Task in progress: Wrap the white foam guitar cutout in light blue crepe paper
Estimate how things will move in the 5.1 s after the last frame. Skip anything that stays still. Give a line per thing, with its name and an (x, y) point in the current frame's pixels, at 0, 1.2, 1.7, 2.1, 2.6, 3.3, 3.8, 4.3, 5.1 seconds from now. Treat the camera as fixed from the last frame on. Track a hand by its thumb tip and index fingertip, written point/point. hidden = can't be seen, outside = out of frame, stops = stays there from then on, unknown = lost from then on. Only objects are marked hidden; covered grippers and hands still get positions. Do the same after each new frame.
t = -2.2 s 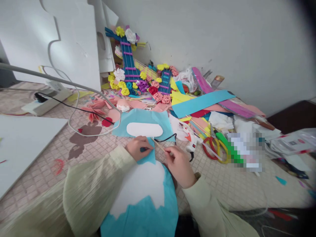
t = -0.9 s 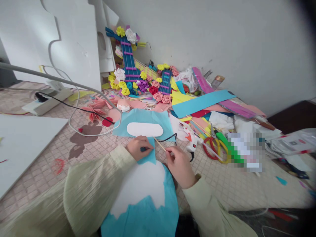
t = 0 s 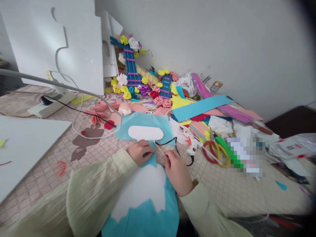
thin wooden stick: (162, 151) (167, 155) (222, 148) (214, 140) (217, 148) stops
white hot glue gun: (191, 140) (191, 140) (191, 140) (191, 140) (195, 144) (227, 123) (224, 121) (225, 124) hidden
left hand: (152, 152)/(155, 154) (146, 142)/(149, 141) (141, 142)/(135, 138) (142, 143)/(137, 139) (141, 140)/(135, 137) (141, 143)/(143, 143) (154, 163)/(154, 153) (150, 157)/(152, 155) (149, 152)/(148, 155)
right hand: (167, 156)/(163, 157) (174, 162)/(170, 161) (228, 157)/(227, 153) (216, 137)/(215, 138) (193, 148)/(193, 153) (216, 123)/(213, 123) (219, 128)/(211, 128) (218, 131)/(209, 131) unknown

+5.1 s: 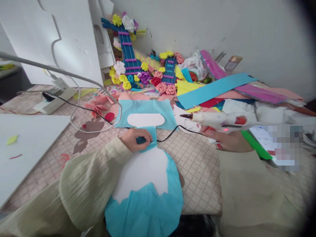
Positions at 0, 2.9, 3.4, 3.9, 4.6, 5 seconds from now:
white hot glue gun: hidden hidden (184, 143) (216, 113) (202, 122) (200, 124)

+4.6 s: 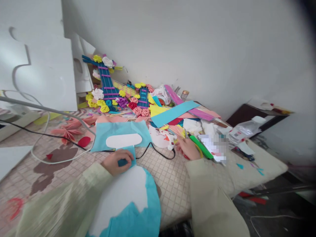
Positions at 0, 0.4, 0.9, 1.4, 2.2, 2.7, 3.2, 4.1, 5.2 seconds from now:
thin wooden stick: hidden (191, 145) (206, 152) (189, 157) (157, 168) (158, 169) (161, 170) (162, 170) (159, 168)
left hand: (130, 163)/(130, 166) (130, 164)/(131, 167) (125, 154)/(130, 155) (122, 160)/(125, 159) (128, 165)/(126, 159) stops
right hand: (180, 138)/(180, 145) (194, 150)/(193, 151) (214, 162)/(214, 167) unknown

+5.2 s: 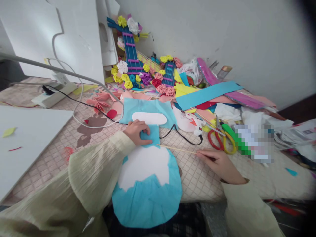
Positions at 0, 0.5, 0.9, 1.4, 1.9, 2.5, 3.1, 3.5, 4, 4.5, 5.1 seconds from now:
thin wooden stick: (181, 150) (183, 152) (185, 154) (184, 157) (186, 156) (178, 148) (182, 150) (186, 156) (220, 150) (236, 143) (226, 132)
left hand: (152, 143)/(148, 135) (152, 143)/(148, 135) (152, 143)/(148, 135) (152, 143)/(148, 135) (152, 143)/(148, 136) (151, 139)/(148, 135) (148, 139)/(148, 136) (147, 140)/(148, 135) (146, 136)/(146, 134) (143, 130)/(144, 129) (143, 132)/(143, 132)
right hand: (198, 155)/(194, 155) (200, 158)/(196, 158) (203, 160)/(199, 161) (205, 161)/(200, 161) (204, 160)/(200, 160) (197, 154)/(193, 154) (201, 157)/(197, 158) (204, 162)/(200, 163) (233, 166)/(227, 160) (248, 156)/(240, 151) (197, 123)/(196, 125)

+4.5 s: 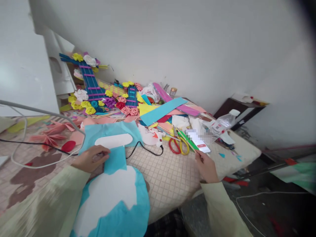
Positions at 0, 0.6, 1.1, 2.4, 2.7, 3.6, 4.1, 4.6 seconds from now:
thin wooden stick: (189, 145) (180, 139) stops
white hot glue gun: (157, 137) (157, 135) (181, 121) (146, 138) (144, 140) stops
left hand: (108, 156)/(110, 154) (109, 158)/(110, 158) (109, 159)/(111, 158) (126, 157)/(119, 160) (124, 157)/(119, 159) stops
right hand: (195, 153)/(192, 151) (158, 136)/(159, 138) (179, 124)/(172, 129) (146, 148)/(148, 150) (144, 150)/(147, 154) stops

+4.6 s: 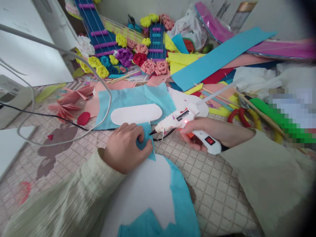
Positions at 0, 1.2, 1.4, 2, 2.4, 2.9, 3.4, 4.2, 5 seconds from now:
white hot glue gun: (181, 117) (181, 115) (181, 115) (181, 117) (181, 119) (182, 119) (182, 121) (184, 123) (185, 125)
right hand: (179, 133)/(190, 143) (177, 127)/(190, 138) (176, 126)/(189, 137) (179, 130)/(190, 141) (180, 133)/(194, 143) (181, 134)/(194, 144) (182, 136)/(196, 145) (184, 139)/(200, 147) (184, 143)/(203, 151)

